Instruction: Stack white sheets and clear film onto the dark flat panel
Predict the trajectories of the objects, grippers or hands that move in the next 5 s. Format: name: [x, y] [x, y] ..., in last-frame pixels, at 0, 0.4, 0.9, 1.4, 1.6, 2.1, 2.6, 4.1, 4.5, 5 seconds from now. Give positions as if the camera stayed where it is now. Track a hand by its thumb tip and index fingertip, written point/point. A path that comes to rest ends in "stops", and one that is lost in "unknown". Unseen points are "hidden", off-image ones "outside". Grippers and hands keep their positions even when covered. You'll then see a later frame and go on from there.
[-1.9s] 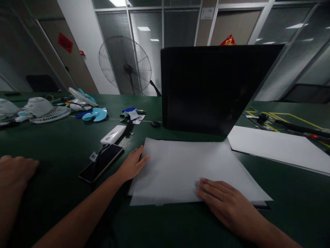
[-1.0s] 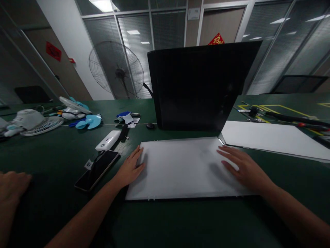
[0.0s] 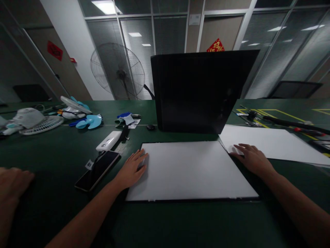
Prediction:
white sheet: [273, 143] [264, 143] [253, 140] [232, 173] [209, 170] [185, 169] stops
thin translucent film: hidden hidden hidden [261, 144] [261, 144] [261, 144] [261, 144] [209, 171] [204, 173] [187, 168]
right hand: [233, 153]/[234, 146] [240, 149]/[242, 150] [265, 139]/[265, 134] [189, 188]/[185, 188] [166, 195]/[166, 195] [188, 175]/[185, 159] [236, 149]/[240, 144] [199, 178]/[195, 167] [209, 167]/[207, 165] [197, 187]/[191, 170]

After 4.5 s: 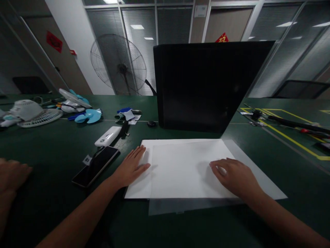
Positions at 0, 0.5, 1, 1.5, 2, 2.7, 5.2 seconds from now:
dark flat panel: hidden hidden hidden hidden [177, 191] [177, 191] [232, 174]
white sheet: [188, 168] [188, 168] [188, 168] [188, 168] [190, 165] [190, 161] [285, 146]
thin translucent film: [206, 174] [189, 167] [189, 167] [189, 167] [191, 165] [190, 161] hidden
left hand: [149, 165]/[146, 149] [149, 167]/[146, 149] [147, 165]/[147, 151] [147, 165]/[146, 150] [137, 157]/[144, 149] [138, 159]/[146, 148] [145, 157]/[143, 147]
right hand: [211, 167]/[210, 165] [199, 187]/[193, 169] [200, 193]/[192, 171] [199, 204]/[189, 184] [209, 215]/[193, 206] [211, 191]/[203, 188] [291, 219]/[267, 195]

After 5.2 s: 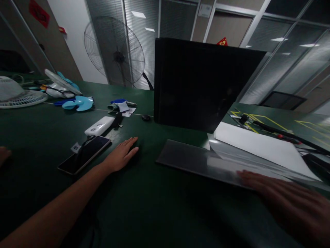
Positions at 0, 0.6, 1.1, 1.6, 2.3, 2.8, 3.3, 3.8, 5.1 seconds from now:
dark flat panel: [217, 165] [171, 164] [167, 164] [167, 164] [167, 164] [167, 164] hidden hidden hidden
glossy clear film: [258, 162] [258, 162] [258, 162] [258, 162] [220, 160] [185, 164] [175, 163] stops
left hand: [138, 148]/[137, 139] [139, 154]/[142, 143] [140, 153]/[142, 143] [141, 153]/[142, 144] [141, 153]/[143, 144] [141, 154]/[142, 142] [137, 153]/[142, 145] stops
right hand: [259, 202]/[243, 182] [202, 162]/[210, 148] [196, 176]/[203, 163] [200, 171]/[207, 166] [202, 170]/[203, 165] [194, 203]/[181, 181] [207, 164]/[204, 155] [214, 159]/[216, 154] [212, 162]/[214, 154]

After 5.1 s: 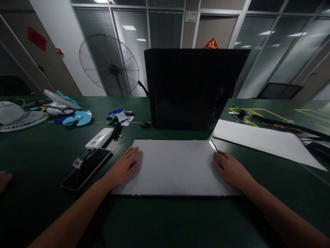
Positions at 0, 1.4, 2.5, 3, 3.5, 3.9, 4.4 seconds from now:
frosted translucent film: hidden hidden hidden hidden hidden [260, 146] [263, 153]
right hand: [214, 162]/[215, 154] [214, 162]/[215, 154] [223, 139]/[222, 137] [223, 138]/[221, 136] [225, 139]/[221, 136] [229, 141]/[228, 138] [227, 158]/[223, 152]

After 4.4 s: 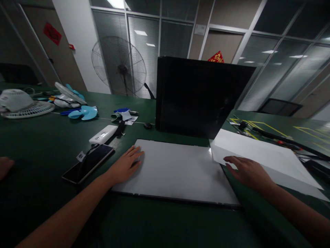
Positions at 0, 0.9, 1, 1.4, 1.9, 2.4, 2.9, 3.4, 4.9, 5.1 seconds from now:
frosted translucent film: [263, 165] [260, 166] [260, 168] [247, 177] [206, 172] [178, 164] [180, 168] [175, 172] stops
white sheet: [268, 152] [268, 152] [268, 152] [268, 152] [268, 152] [268, 152] [268, 152] [268, 152] [251, 148] [259, 152]
right hand: [228, 167]/[224, 160] [236, 174]/[228, 168] [236, 178]/[229, 170] [215, 190]/[205, 182] [163, 196]/[160, 191] [136, 194]/[137, 189] [126, 200]/[126, 191] [207, 146]/[207, 143] [253, 147]/[257, 147] [245, 154]/[247, 153]

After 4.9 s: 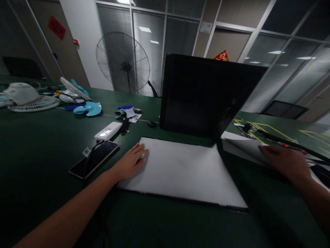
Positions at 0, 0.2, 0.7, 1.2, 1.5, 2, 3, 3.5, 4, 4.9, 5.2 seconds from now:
white sheet: [258, 150] [268, 155] [255, 187] [219, 174] [200, 169] [185, 166] [178, 169] stops
thin translucent film: hidden hidden [265, 155] [265, 155] [265, 155] [265, 155] [265, 155] [265, 155] [271, 160] [240, 173] [215, 168]
left hand: [144, 160]/[149, 151] [145, 159]/[149, 151] [145, 160]/[149, 151] [144, 159]/[148, 151] [146, 157]/[148, 150] [144, 154]/[145, 145] [144, 158]/[147, 150] stops
right hand: [260, 149]/[263, 149] [252, 156]/[253, 155] [205, 190]/[204, 190] [174, 191]/[179, 192] [156, 190]/[162, 191] [135, 188]/[141, 188] [196, 147]/[196, 148] [219, 144]/[227, 141] [229, 153]/[231, 154] [193, 169]/[196, 172] [168, 173]/[171, 173]

